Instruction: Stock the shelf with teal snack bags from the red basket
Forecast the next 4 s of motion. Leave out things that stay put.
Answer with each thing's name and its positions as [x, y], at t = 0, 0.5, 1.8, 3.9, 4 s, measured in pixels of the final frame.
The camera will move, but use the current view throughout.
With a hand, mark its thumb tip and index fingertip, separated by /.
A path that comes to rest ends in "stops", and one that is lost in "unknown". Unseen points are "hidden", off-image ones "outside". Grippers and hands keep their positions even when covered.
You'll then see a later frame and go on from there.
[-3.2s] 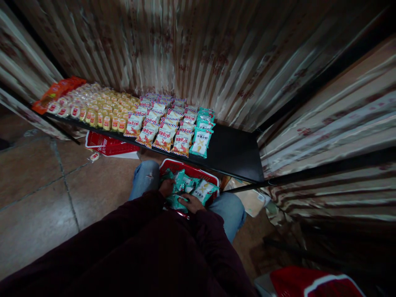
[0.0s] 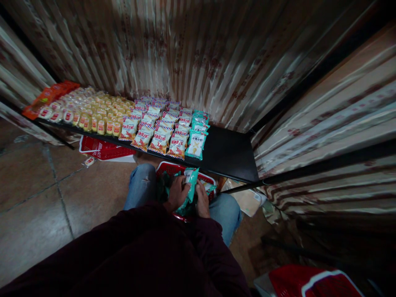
teal snack bag: [191, 183] [188, 178] [186, 182] [220, 157] [220, 155]
left hand: [187, 184]/[187, 178] [192, 184]/[190, 181] [186, 183]/[187, 183] [212, 166]/[217, 155] [213, 164]/[217, 154]
right hand: [198, 185]/[195, 179] [194, 187]/[193, 179] [190, 187]/[193, 180] [224, 163]/[227, 158] [224, 161]/[228, 157]

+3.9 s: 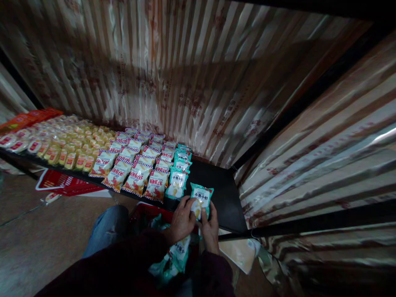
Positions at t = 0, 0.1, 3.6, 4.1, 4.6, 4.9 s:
teal snack bag: [200, 200] [200, 198] hidden [196, 160] stops

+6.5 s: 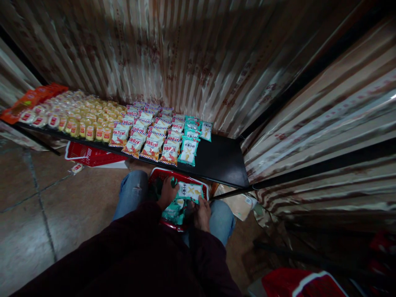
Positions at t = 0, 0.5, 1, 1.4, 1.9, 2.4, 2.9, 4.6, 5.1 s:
teal snack bag: [188, 192] [184, 193] [179, 194] [180, 194] [183, 193] [176, 197] [175, 195] [185, 197] [188, 197]
left hand: [178, 186]/[176, 178] [174, 186]/[175, 182] [173, 183]/[172, 179] [171, 185]/[168, 180] [180, 190]/[179, 188] unknown
right hand: [199, 196]/[200, 197] [195, 199]/[192, 196] [189, 198]/[188, 198] [190, 199]/[191, 197] [186, 203]/[188, 199] [175, 210]/[175, 203] [179, 209]/[179, 201] [180, 205]/[189, 195] [183, 205]/[191, 196]

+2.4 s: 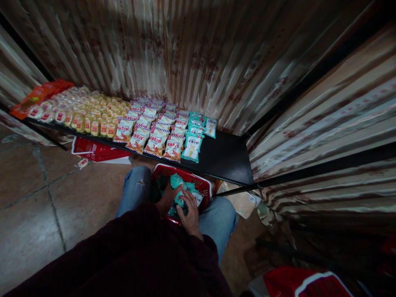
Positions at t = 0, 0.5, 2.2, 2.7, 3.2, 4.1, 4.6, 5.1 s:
teal snack bag: [179, 192] [179, 190] [188, 192] [191, 192] [195, 190] [204, 184] [209, 178] [216, 168]
right hand: [178, 205]/[179, 198] [182, 205]/[182, 197] [183, 201]/[192, 192] [186, 201]/[195, 192] unknown

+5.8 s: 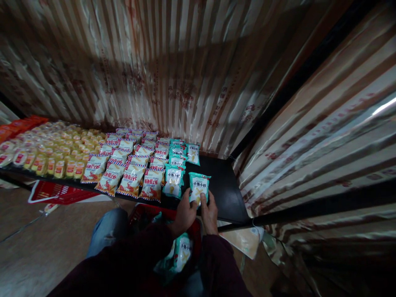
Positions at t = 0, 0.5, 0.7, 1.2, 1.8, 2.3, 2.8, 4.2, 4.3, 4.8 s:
teal snack bag: [199, 189] [198, 184] [198, 181] [198, 174] [196, 166] [195, 165] stops
left hand: [194, 202]/[190, 188] [195, 198]/[191, 184] [197, 199]/[193, 184] [198, 190]/[196, 179] [197, 178]/[195, 170] [196, 178]/[193, 170] [200, 184]/[198, 170] [176, 184]/[179, 171] [178, 183]/[180, 170] [182, 179]/[181, 166]
right hand: [203, 194]/[205, 189] [202, 188]/[204, 184] [202, 184]/[204, 181] [203, 177]/[204, 175] [200, 169]/[203, 166] [199, 168]/[200, 164] [198, 169]/[202, 164] [182, 170]/[184, 164] [185, 169]/[186, 163] [185, 156]/[186, 154]

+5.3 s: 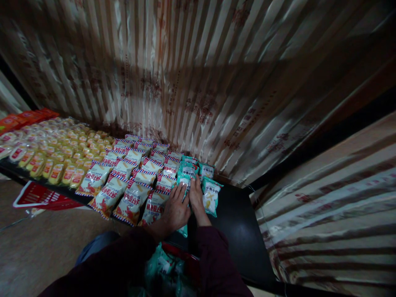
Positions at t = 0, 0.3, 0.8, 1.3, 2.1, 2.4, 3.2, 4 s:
left hand: [189, 208]/[191, 191] [190, 208]/[191, 192] [196, 207]/[194, 189] [193, 204]/[192, 189] [192, 203]/[192, 188] [192, 203]/[192, 188] [204, 224]/[207, 208] [205, 217]/[208, 204]
right hand: [194, 178]/[195, 174] [195, 178]/[197, 174] [197, 168]/[199, 165] [196, 163]/[196, 163] [196, 164]/[196, 162] [200, 166]/[200, 160] [217, 192]/[224, 188] [218, 179]/[214, 175]

